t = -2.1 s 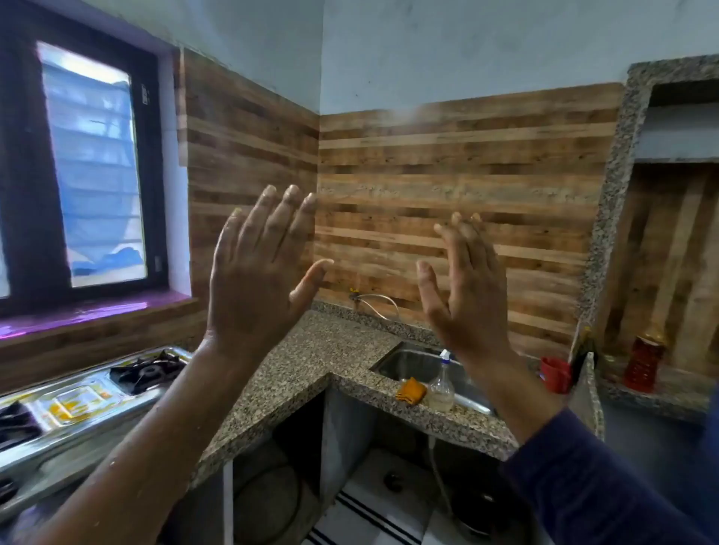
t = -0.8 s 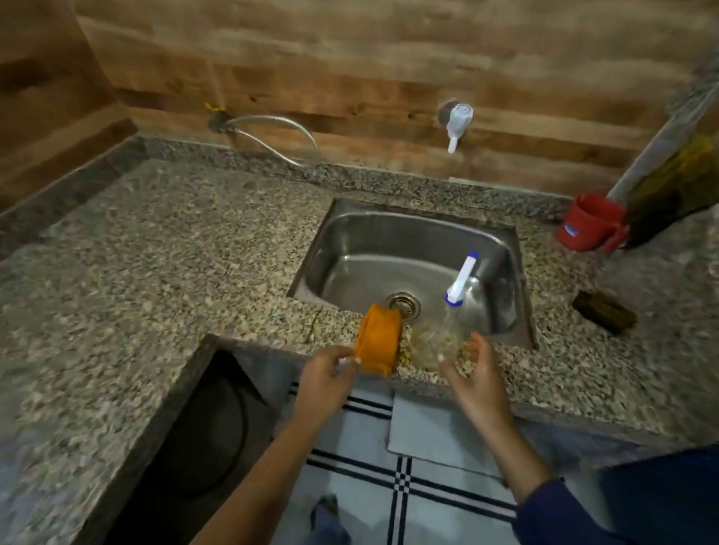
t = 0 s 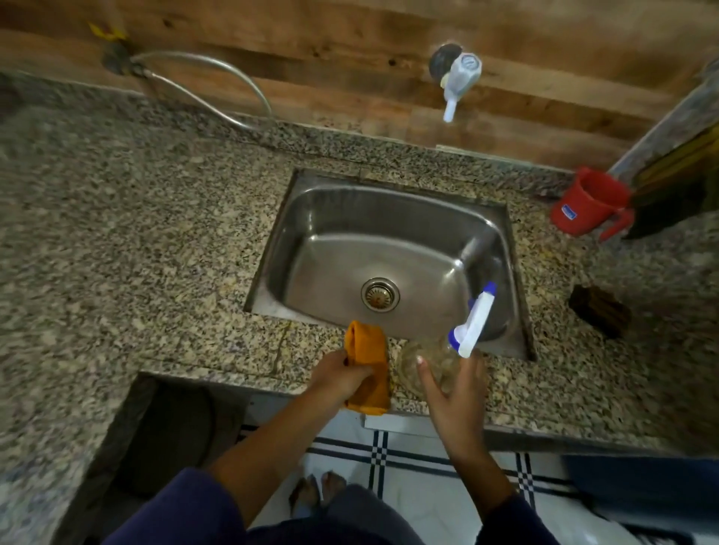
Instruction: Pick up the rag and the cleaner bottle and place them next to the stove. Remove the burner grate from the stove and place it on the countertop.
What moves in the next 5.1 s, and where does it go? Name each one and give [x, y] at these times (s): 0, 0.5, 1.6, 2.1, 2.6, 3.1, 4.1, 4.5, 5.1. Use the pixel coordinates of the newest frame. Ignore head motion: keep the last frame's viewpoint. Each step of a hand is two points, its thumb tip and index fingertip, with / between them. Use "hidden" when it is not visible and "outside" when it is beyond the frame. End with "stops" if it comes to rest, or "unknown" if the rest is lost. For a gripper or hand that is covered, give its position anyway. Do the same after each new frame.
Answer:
orange rag: [367, 366] [217, 398] outside outside outside stops
clear spray bottle with white and blue nozzle: [440, 356] [320, 338] outside outside outside stops
left hand: [374, 364]/[361, 359] [212, 389]/[198, 391] outside outside outside outside unknown
right hand: [422, 359]/[455, 333] [296, 334]/[312, 328] outside outside outside outside unknown

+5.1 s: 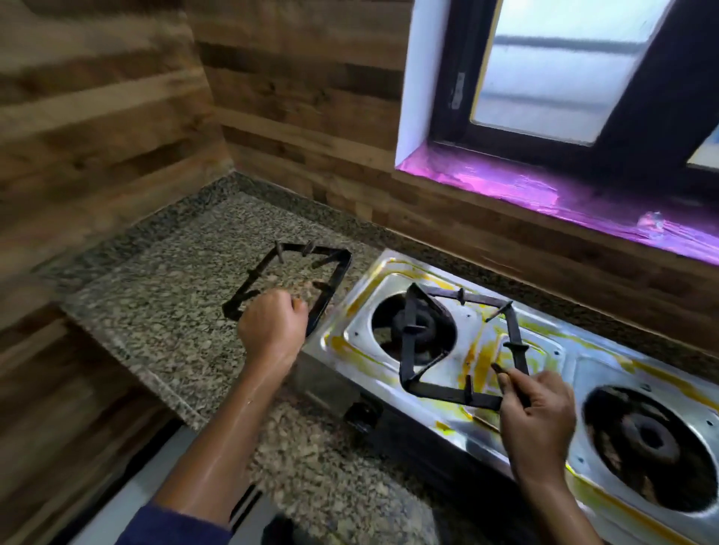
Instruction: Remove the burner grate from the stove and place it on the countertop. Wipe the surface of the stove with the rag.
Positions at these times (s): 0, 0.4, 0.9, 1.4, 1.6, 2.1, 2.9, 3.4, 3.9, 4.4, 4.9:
orange rag: outside outside outside outside outside outside outside outside outside outside [668, 544]
black square burner grate: [464, 346] [279, 296] [247, 299] [259, 312] [253, 310] [366, 334] stops
black square burner grate: [290, 287] [188, 304] [179, 301] [180, 302] [176, 299] [215, 300] stops
left hand: [296, 297]/[285, 318] [186, 307]/[178, 326] [179, 304]/[172, 318] [188, 307]/[179, 318] [193, 300]/[178, 293] [400, 349]/[407, 342] outside outside [564, 537]/[611, 532] outside/[600, 539] outside/[603, 544]
right hand: [507, 378]/[502, 370] [317, 319]/[312, 310] [278, 322]/[270, 321] [282, 344]/[283, 330] [274, 343]/[285, 319] [450, 394]/[445, 387] outside outside outside outside [676, 533]/[695, 490]

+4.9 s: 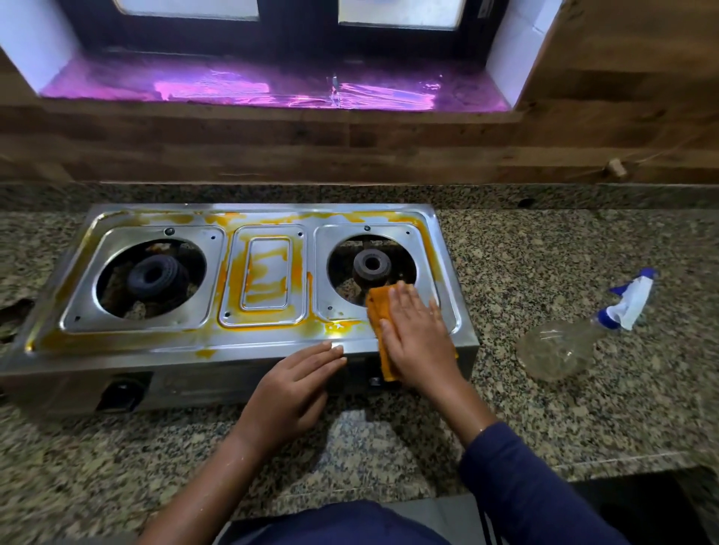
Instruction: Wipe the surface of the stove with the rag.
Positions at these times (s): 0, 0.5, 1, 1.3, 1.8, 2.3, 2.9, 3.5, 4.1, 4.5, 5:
orange rag: [390, 328] [348, 319] [426, 298] [426, 249] [431, 240] [368, 205] [378, 209] [280, 239] [271, 299] [247, 219] [171, 289]
left hand: [323, 384]/[345, 358] [329, 390]/[342, 363] [367, 361]/[375, 340] [429, 358]/[421, 318] [430, 358]/[419, 316] [427, 355]/[420, 315] [384, 355]/[371, 313] [294, 382]/[277, 336] [249, 383]/[236, 340] [232, 387]/[225, 342] [237, 388]/[227, 342]
right hand: [385, 318]/[394, 283] [344, 314]/[365, 276] [427, 289]/[448, 262] [419, 242]/[433, 217] [418, 239]/[427, 214] [346, 208]/[346, 187] [369, 204]/[376, 188] [292, 253]/[281, 223] [273, 307]/[296, 272] [254, 220]/[280, 198] [218, 307]/[199, 278]

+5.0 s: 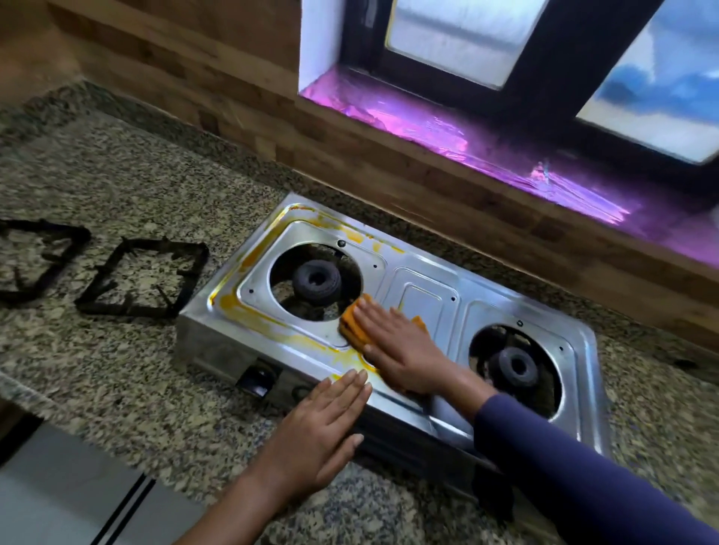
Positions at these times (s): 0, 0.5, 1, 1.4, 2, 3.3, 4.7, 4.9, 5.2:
orange rag: [371, 329] [380, 288] [413, 263] [374, 317] [304, 326] [388, 364] [279, 208] [251, 228] [315, 207]
left hand: [359, 433]/[368, 383] [359, 430]/[367, 382] [363, 434]/[366, 381] [320, 415]/[308, 362] [220, 377]/[217, 329] [175, 305]/[217, 277] [226, 311]/[230, 278] [239, 294]/[229, 259] [236, 299]/[228, 262]
right hand: [368, 342]/[359, 305] [373, 296]/[372, 264] [402, 266]/[412, 238] [373, 326]/[360, 291] [286, 327]/[308, 292] [394, 382]/[387, 354] [268, 214]/[284, 190] [233, 244]/[249, 218] [302, 204]/[320, 187]

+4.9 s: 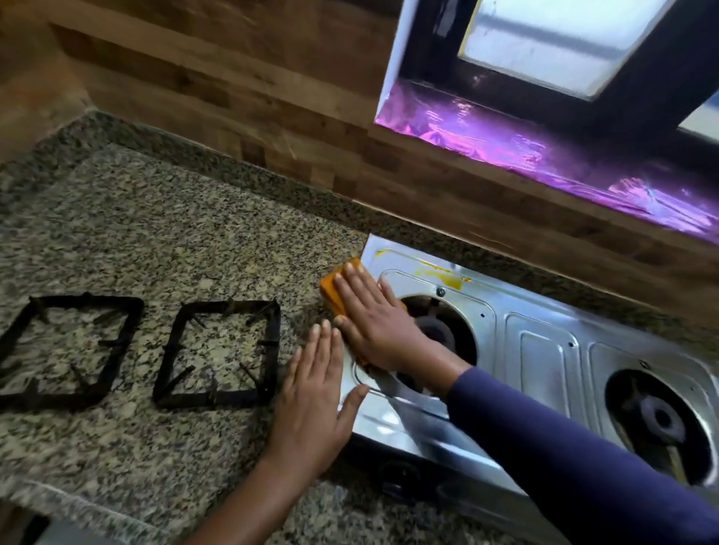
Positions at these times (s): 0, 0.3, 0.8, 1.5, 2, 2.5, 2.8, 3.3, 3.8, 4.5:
orange rag: [351, 292] [400, 249] [480, 286] [377, 248] [378, 256] [327, 419] [413, 494] [509, 416] [428, 412] [339, 390]
left hand: [361, 380]/[332, 333] [356, 385]/[332, 336] [360, 385]/[335, 333] [360, 387]/[336, 336] [356, 384]/[325, 323] [309, 309]/[344, 291] [374, 376]/[368, 335] [377, 388]/[369, 337] [375, 389]/[367, 336] [321, 323]/[359, 334]
right hand: [340, 317]/[340, 276] [388, 249]/[401, 224] [474, 267]/[487, 258] [375, 253]/[377, 229] [358, 265]/[370, 232] [338, 437]/[308, 418] [428, 495]/[405, 480] [484, 425]/[504, 386] [414, 441]/[420, 392] [324, 439]/[327, 384]

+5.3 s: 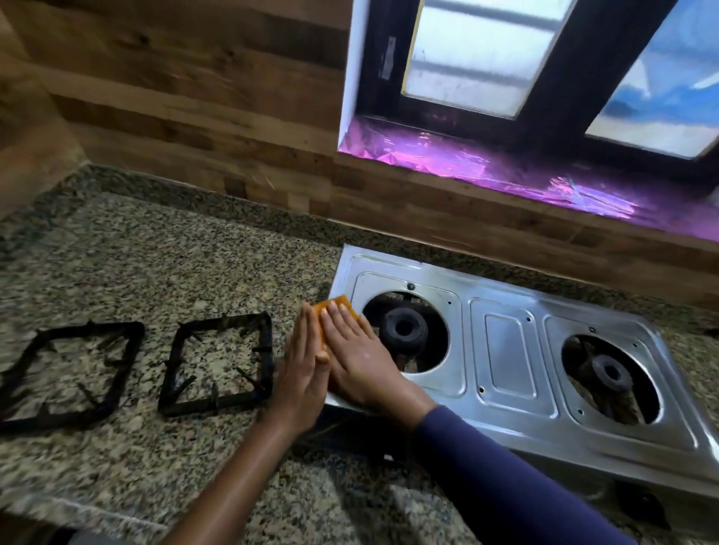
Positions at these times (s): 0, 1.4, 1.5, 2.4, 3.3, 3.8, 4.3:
orange rag: [333, 318] [468, 277] [500, 282] outside outside outside outside
left hand: [326, 352]/[310, 308] [506, 416]/[479, 375] [517, 419]/[482, 382] [518, 419]/[485, 375] [668, 484]/[629, 432] outside outside
right hand: [323, 342]/[326, 306] [448, 290]/[451, 265] [477, 292]/[479, 269] outside/[711, 441] outside outside outside

